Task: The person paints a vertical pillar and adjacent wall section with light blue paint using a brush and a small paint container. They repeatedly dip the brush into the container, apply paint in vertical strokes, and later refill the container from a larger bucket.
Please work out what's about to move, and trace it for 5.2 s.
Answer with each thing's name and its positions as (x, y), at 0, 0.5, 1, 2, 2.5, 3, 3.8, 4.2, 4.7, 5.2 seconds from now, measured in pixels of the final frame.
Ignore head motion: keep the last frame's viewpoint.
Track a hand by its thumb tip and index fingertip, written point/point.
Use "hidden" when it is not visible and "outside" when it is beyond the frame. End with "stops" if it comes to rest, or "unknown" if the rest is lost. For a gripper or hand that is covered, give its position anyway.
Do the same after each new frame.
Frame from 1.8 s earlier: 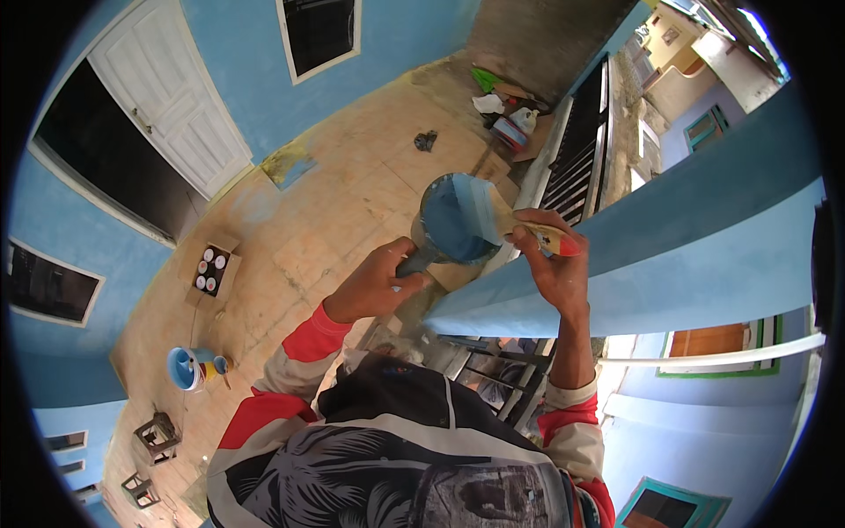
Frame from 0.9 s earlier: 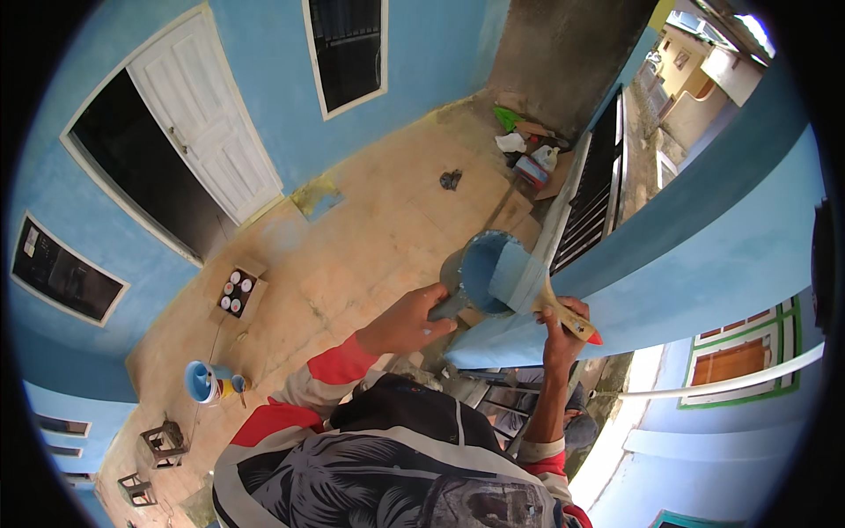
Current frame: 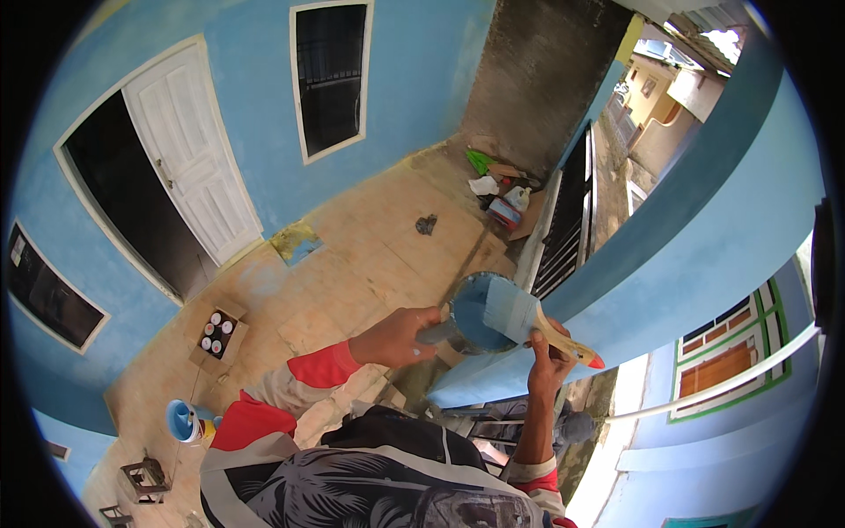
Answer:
wide paintbrush with red-tipped wooden handle: (539, 325) (540, 315) (609, 341) (781, 346) (790, 324) hidden (804, 233) hidden hidden hidden
dark plastic paint dipper with handle: (483, 314) (468, 311) (530, 339) (665, 340) (683, 325) (733, 299) (670, 328) (651, 335) (628, 281) (616, 294)
left hand: (439, 350)/(437, 331) (409, 327)/(408, 315) (448, 319)/(453, 303) (607, 281)/(618, 263) (624, 257)/(632, 244) (686, 200)/(686, 191) (615, 239)/(623, 230) (594, 256)/(599, 245) (563, 213)/(571, 198) (556, 225)/(565, 208)
right hand: (534, 332)/(545, 318) (530, 329)/(542, 314) (597, 357)/(609, 335) (774, 369)/(790, 336) (791, 340)/(802, 308) unknown

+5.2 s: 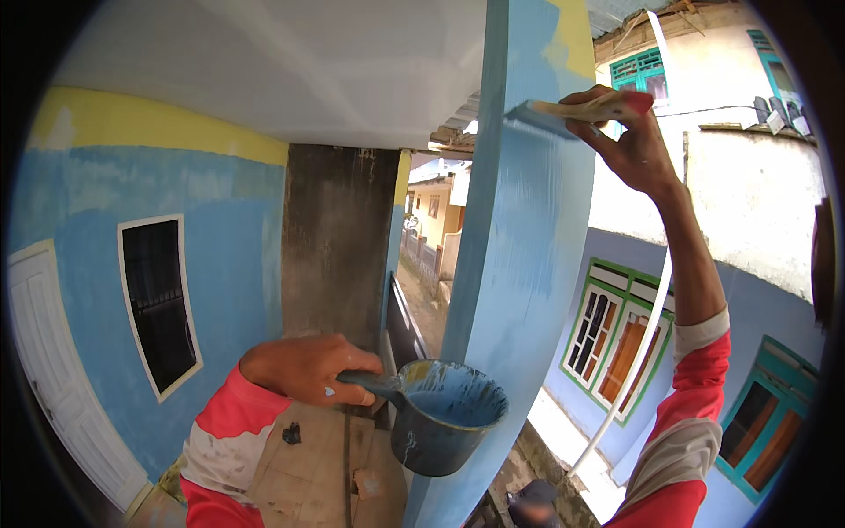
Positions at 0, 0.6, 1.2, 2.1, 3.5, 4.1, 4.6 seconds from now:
wide paintbrush with red-tipped wooden handle: (574, 112) (539, 20) (584, 92) (593, 21) (606, 41) (584, 202) (578, 110)
dark plastic paint dipper with handle: (444, 416) (439, 414) (453, 408) (458, 409) (461, 407) (456, 406) (447, 406)
left hand: (372, 402)/(375, 385) (367, 406)/(371, 381) (375, 396)/(379, 374) stops
right hand: (571, 127)/(565, 107) outside (587, 104)/(585, 85) (592, 14)/(591, 5) (624, 18)/(624, 17) (583, 210)/(581, 192) (582, 120)/(580, 104)

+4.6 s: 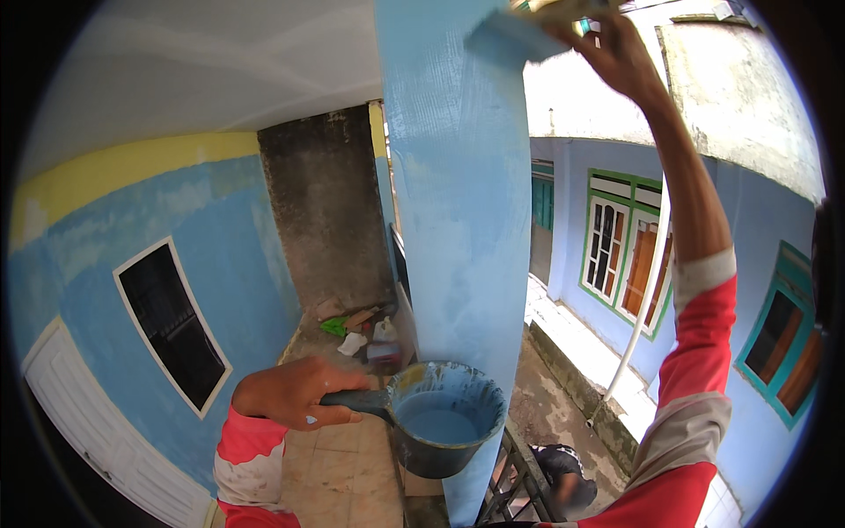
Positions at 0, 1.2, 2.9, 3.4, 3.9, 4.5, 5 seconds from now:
wide paintbrush with red-tipped wooden handle: (541, 26) (522, 153) (473, 41) outside outside (528, 74) outside
dark plastic paint dipper with handle: (442, 417) (438, 419) (443, 417) (423, 396) (425, 401) (423, 393) (409, 402)
left hand: (361, 421)/(371, 396) (356, 422)/(362, 397) (373, 426)/(376, 409) (355, 408)/(359, 385) (347, 407)/(353, 392) (330, 410)/(335, 390) (333, 412)/(338, 394)
right hand: (550, 39)/(542, 18) (530, 161)/(518, 135) (481, 59)/(463, 49) outside outside (519, 92)/(501, 58) outside

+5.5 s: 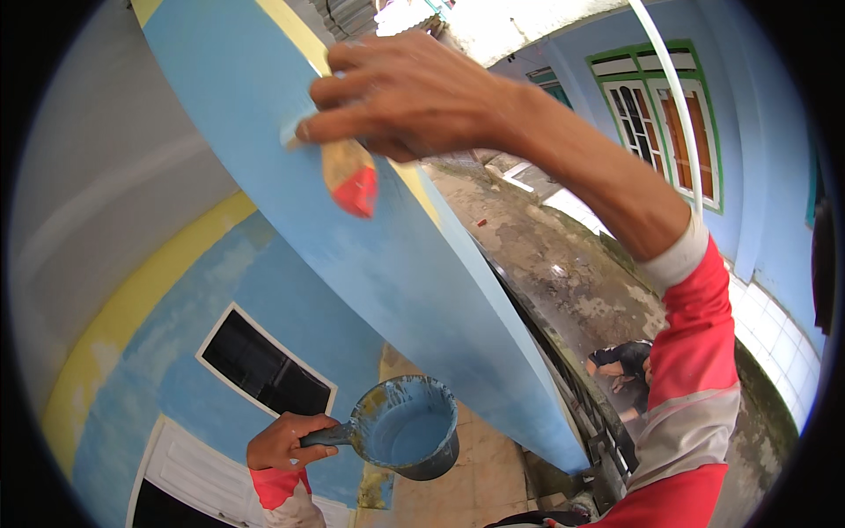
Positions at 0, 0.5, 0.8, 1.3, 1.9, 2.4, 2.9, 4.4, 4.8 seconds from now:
wide paintbrush with red-tipped wooden handle: (333, 152) (496, 339) (437, 402) (491, 426) (532, 426) (559, 407) (569, 327) (503, 165) (375, 47)
dark plastic paint dipper with handle: (408, 426) (426, 442) (474, 456) (495, 443) (520, 439) (517, 445) (512, 405) (448, 427) (450, 434)
left hand: (340, 448)/(344, 428) (360, 461)/(366, 442) (413, 475)/(417, 458) (445, 472)/(446, 454) (467, 468)/(472, 452) (459, 466)/(465, 449) (438, 431)/(444, 406) (381, 463)/(383, 439) (381, 467)/(383, 445)
right hand: (361, 115)/(316, 119) (502, 330)/(497, 297) (444, 435)/(443, 410) (494, 444)/(504, 429) (527, 435)/(530, 417) (566, 406)/(571, 386) (594, 309)/(579, 294) (498, 152)/(496, 153) (369, 30)/(377, 40)

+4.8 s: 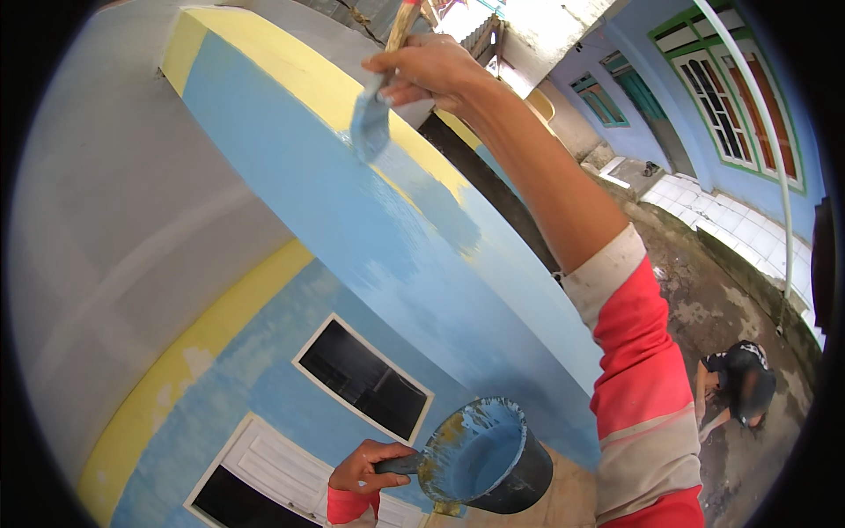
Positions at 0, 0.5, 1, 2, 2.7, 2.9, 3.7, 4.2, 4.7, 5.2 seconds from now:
wide paintbrush with red-tipped wooden handle: (384, 82) (542, 210) (426, 83) (551, 233) (566, 252) (592, 262) (620, 316) (597, 310) (581, 255) (596, 306)
dark plastic paint dipper with handle: (486, 457) (487, 449) (480, 455) (504, 451) (520, 454) (519, 465) (513, 472) (509, 475) (519, 486) (514, 487)
left hand: (410, 479)/(418, 458) (408, 475)/(415, 452) (405, 476)/(413, 455) (424, 474)/(431, 449) (440, 478)/(449, 453) (440, 485)/(450, 461) (439, 487)/(449, 464) (435, 490)/(444, 466) (447, 496)/(455, 472) (444, 504)/(455, 482)
right hand: (370, 68)/(387, 74) (538, 189)/(540, 194) (417, 76)/(427, 85) (552, 216)/(552, 219) (570, 234)/(567, 238) (581, 257)/(584, 256) (614, 300)/(616, 302) (607, 298)/(602, 300) (583, 255)/(582, 251) (596, 304)/(601, 302)

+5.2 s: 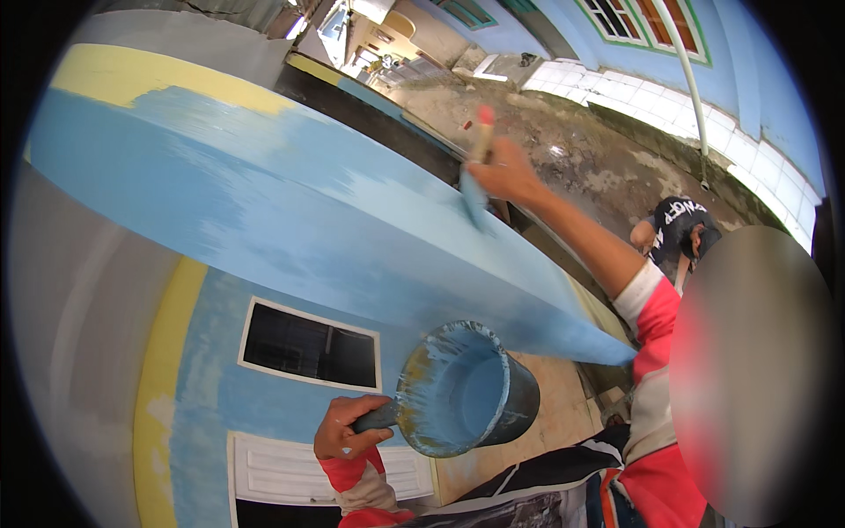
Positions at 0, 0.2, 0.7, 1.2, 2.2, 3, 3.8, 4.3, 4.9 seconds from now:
wide paintbrush with red-tipped wooden handle: (475, 168) (342, 73) (443, 151) (300, 105) (218, 180) (113, 145) (91, 55) (237, 10) (328, 41)
dark plastic paint dipper with handle: (465, 391) (455, 387) (436, 384) (431, 383) (420, 385) (414, 383) (416, 383) stops
left hand: (400, 435)/(398, 407) (385, 429)/(384, 400) (369, 427)/(369, 401) (364, 433)/(363, 408) (361, 420)/(364, 393) (355, 419)/(360, 392) stops
right hand: (474, 165)/(480, 163) (342, 80)/(352, 85) (421, 148)/(425, 144) (293, 90)/(306, 88) (224, 182)/(201, 179) (127, 163)/(109, 160) unknown

